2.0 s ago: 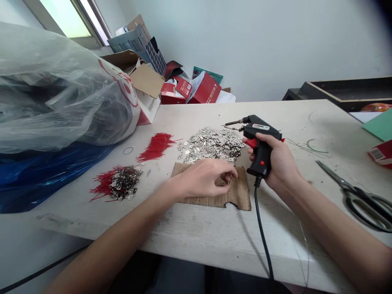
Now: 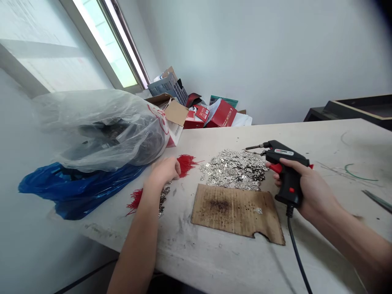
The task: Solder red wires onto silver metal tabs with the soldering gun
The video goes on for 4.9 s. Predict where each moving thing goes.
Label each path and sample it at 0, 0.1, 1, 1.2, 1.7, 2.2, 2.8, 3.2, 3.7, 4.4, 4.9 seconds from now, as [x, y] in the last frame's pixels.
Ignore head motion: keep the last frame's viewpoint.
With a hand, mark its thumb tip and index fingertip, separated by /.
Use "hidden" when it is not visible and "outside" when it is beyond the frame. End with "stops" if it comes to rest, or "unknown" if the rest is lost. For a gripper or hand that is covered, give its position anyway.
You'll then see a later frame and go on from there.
black and red soldering gun: [288, 165] [288, 165] [290, 164] [289, 163] [288, 164] [287, 164] [360, 169] [366, 251] [348, 242] [349, 244] [350, 245]
short red wire: hidden hidden hidden hidden hidden [254, 208] [248, 208] [249, 209] [248, 208] [250, 207] [238, 188]
left hand: [175, 180]/[178, 177] [175, 179]/[178, 177] [176, 175]/[179, 172] [176, 175]/[180, 171] [215, 179]/[213, 183] [253, 210]/[250, 213] [240, 205]/[243, 210] [241, 209]/[242, 212] [241, 208]/[239, 213] [244, 205]/[238, 210] [232, 185]/[230, 189]
right hand: [277, 160]/[272, 158] [277, 160]/[273, 158] [279, 158]/[276, 158] [278, 158]/[275, 158] [278, 159]/[275, 159] [276, 159]/[273, 159] [325, 171]/[318, 172] [333, 248]/[327, 257] [324, 248]/[342, 286] [324, 248]/[328, 267] [327, 248]/[332, 270]

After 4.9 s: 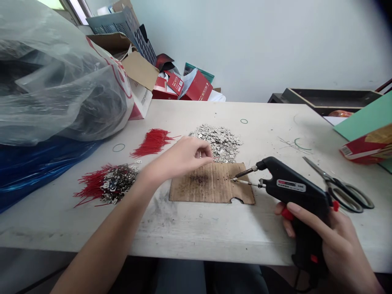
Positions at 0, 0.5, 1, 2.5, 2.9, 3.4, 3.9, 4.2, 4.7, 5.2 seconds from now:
short red wire: [218, 162] [227, 179] stops
left hand: [213, 159]/[210, 164] [219, 181]/[216, 185] stops

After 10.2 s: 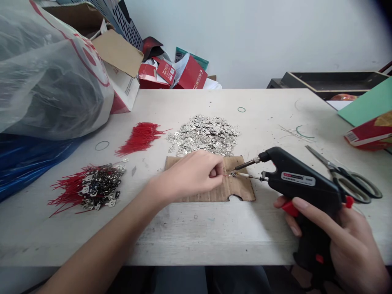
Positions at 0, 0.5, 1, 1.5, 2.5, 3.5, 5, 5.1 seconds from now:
silver metal tab: [233, 175] [233, 176] [233, 176] [233, 176] [230, 172] [233, 172] [225, 181] [224, 181]
short red wire: [225, 176] [225, 177] [226, 176] [226, 176] [221, 172] [224, 172] [217, 177] [217, 178]

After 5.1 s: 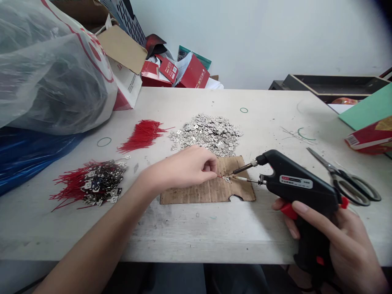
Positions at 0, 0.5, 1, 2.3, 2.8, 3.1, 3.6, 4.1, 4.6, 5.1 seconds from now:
black and red soldering gun: [304, 192] [307, 191] [308, 191] hidden hidden hidden [365, 98] [285, 113] [279, 121] [280, 121]
silver metal tab: [227, 180] [227, 180] [227, 180] hidden [85, 179] hidden hidden hidden hidden hidden
short red wire: [219, 176] [219, 177] [219, 176] [116, 158] [68, 181] hidden hidden hidden hidden hidden
left hand: [213, 178]/[210, 181] [214, 178]/[211, 181] [214, 178]/[210, 180] [112, 160]/[111, 166] [62, 182]/[68, 184] [57, 178]/[64, 173] [207, 138]/[212, 132] [215, 149]/[220, 147] [217, 140]/[216, 146] [241, 169]/[242, 172]

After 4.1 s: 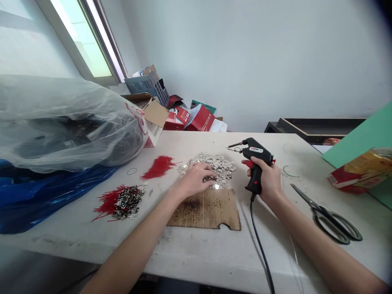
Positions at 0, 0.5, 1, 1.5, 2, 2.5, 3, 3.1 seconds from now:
black and red soldering gun: [257, 158] [254, 164] [256, 164] [255, 165] stops
left hand: [213, 181]/[217, 180] [214, 175]/[214, 179] [227, 199]/[228, 201] [230, 205]/[229, 207] [225, 202]/[225, 205] [226, 205]/[229, 209] [226, 204]/[229, 206] [225, 204]/[231, 205]

